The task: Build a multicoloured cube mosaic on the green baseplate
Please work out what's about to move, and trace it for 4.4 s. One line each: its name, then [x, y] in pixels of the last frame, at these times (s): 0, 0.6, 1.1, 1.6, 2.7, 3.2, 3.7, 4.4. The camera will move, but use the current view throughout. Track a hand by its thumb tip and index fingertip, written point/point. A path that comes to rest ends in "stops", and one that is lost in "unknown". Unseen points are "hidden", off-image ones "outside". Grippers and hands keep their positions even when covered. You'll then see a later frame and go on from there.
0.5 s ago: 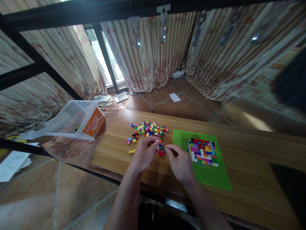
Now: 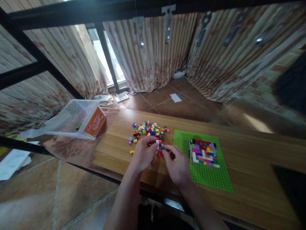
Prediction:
small white brick: [158, 142] [172, 147] hidden hidden hidden hidden hidden hidden
left hand: [159, 144]/[161, 143] [179, 150]/[174, 149] [151, 144]/[152, 145] [147, 143]/[149, 143] [165, 146]/[166, 149] [168, 146]/[168, 149] [146, 142]/[149, 145] [143, 139]/[148, 140]
right hand: [163, 149]/[161, 148] [176, 143]/[171, 149] [167, 144]/[165, 150] [165, 144]/[164, 149] [164, 148]/[164, 146] [167, 147]/[166, 149] [164, 150]/[162, 151] [156, 139]/[156, 139]

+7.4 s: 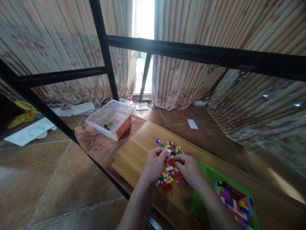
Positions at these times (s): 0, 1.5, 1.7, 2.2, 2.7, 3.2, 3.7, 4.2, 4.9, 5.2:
small blue brick: [158, 141] [158, 141] [158, 141] [158, 141] [158, 141] [158, 141] [158, 141] [158, 140] [166, 149] [172, 151]
left hand: [171, 150]/[171, 156] [161, 158]/[165, 160] [161, 156]/[164, 157] [162, 155]/[165, 157] [170, 153]/[172, 154] [178, 155]/[174, 155] [166, 162]/[171, 163] [163, 156]/[166, 159] [167, 149]/[168, 150] [176, 151]/[172, 153]
right hand: [174, 161]/[170, 161] [179, 158]/[175, 159] [173, 153]/[170, 152] [168, 154]/[166, 153] [169, 154]/[167, 153] [172, 153]/[171, 153] [174, 161]/[170, 161] [160, 140]/[159, 139] [165, 151]/[163, 152] [171, 154]/[169, 153]

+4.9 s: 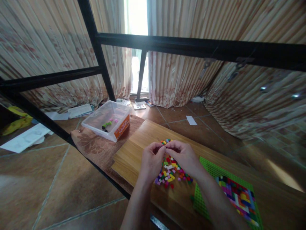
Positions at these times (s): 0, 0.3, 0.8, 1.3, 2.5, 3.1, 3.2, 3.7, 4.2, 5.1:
small blue brick: [165, 148] [172, 150] hidden hidden hidden hidden hidden hidden hidden hidden
small pink brick: hidden hidden hidden hidden [170, 145] [197, 163] [199, 164] [204, 170] hidden hidden
left hand: [166, 148]/[168, 149] [175, 150]/[172, 152] [169, 156]/[173, 158] [166, 159]/[169, 157] [167, 150]/[170, 154] [201, 164]/[197, 168] [204, 166]/[199, 167] [212, 174]/[208, 176] [183, 163]/[183, 164] [167, 156]/[169, 157]
right hand: [165, 150]/[163, 151] [171, 153]/[169, 152] [176, 160]/[172, 160] [171, 147]/[170, 144] [169, 146]/[168, 147] [195, 167]/[193, 161] [198, 168]/[195, 163] [206, 171]/[202, 170] [195, 176]/[189, 174] [192, 163]/[187, 161]

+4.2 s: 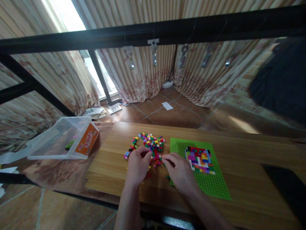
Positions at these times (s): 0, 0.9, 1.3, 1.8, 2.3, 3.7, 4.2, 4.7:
left hand: [152, 152]/[153, 154] [139, 152]/[142, 152] [140, 152]/[143, 151] [140, 151]/[143, 151] [148, 150]/[153, 147] [144, 155]/[148, 153] [144, 152]/[147, 149] [144, 152]/[148, 149]
right hand: [163, 160]/[159, 160] [161, 148]/[158, 148] [147, 149]/[146, 149] [150, 145]/[148, 144] [149, 145]/[148, 147] [163, 157]/[161, 158] [166, 148]/[162, 147] [162, 141]/[161, 141]

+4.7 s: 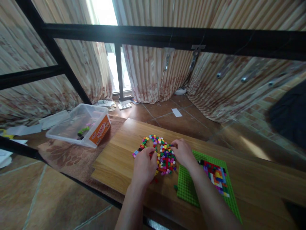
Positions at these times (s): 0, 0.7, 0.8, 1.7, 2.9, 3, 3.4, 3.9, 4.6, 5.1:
small lime green brick: hidden [166, 153] [166, 154] [162, 152] [193, 164] [199, 166] [230, 174] [215, 169] hidden hidden
left hand: [155, 154]/[159, 152] [171, 154]/[169, 160] [172, 154]/[169, 159] [165, 150]/[164, 156] [198, 164]/[193, 170] [203, 165]/[199, 175] [215, 172]/[211, 170] [227, 180]/[213, 170] [226, 184]/[215, 170] [227, 188]/[215, 169]
right hand: [172, 147]/[170, 146] [169, 155]/[167, 157] [169, 155]/[168, 159] [164, 152]/[162, 154] [191, 168]/[188, 164] [199, 169]/[195, 166] [234, 173]/[231, 170] [215, 171]/[213, 167] [216, 166]/[214, 162] [216, 166]/[213, 162]

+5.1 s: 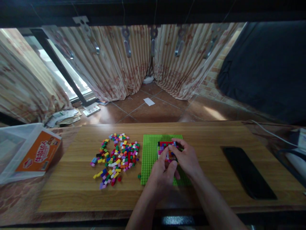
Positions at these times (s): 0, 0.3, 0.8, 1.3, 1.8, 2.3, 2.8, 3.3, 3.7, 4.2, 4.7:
long red brick: hidden hidden hidden hidden hidden hidden hidden hidden hidden [128, 154] [138, 154]
left hand: [176, 161]/[171, 148] [175, 162]/[169, 148] [177, 164]/[169, 150] [178, 166]/[170, 150] [133, 159]/[139, 158] [127, 163]/[130, 154] [131, 159]/[128, 158] [125, 157]/[127, 156] [125, 153]/[125, 154] [129, 154]/[129, 151] [135, 154]/[136, 153]
right hand: [170, 145]/[170, 141] [171, 144]/[171, 140] [171, 149]/[171, 140] [172, 146]/[172, 142] [172, 148]/[174, 141] [168, 154]/[169, 143] [172, 154]/[170, 145] [172, 154]/[170, 144] [172, 154]/[170, 145] [148, 156]/[145, 152] [138, 158]/[138, 153]

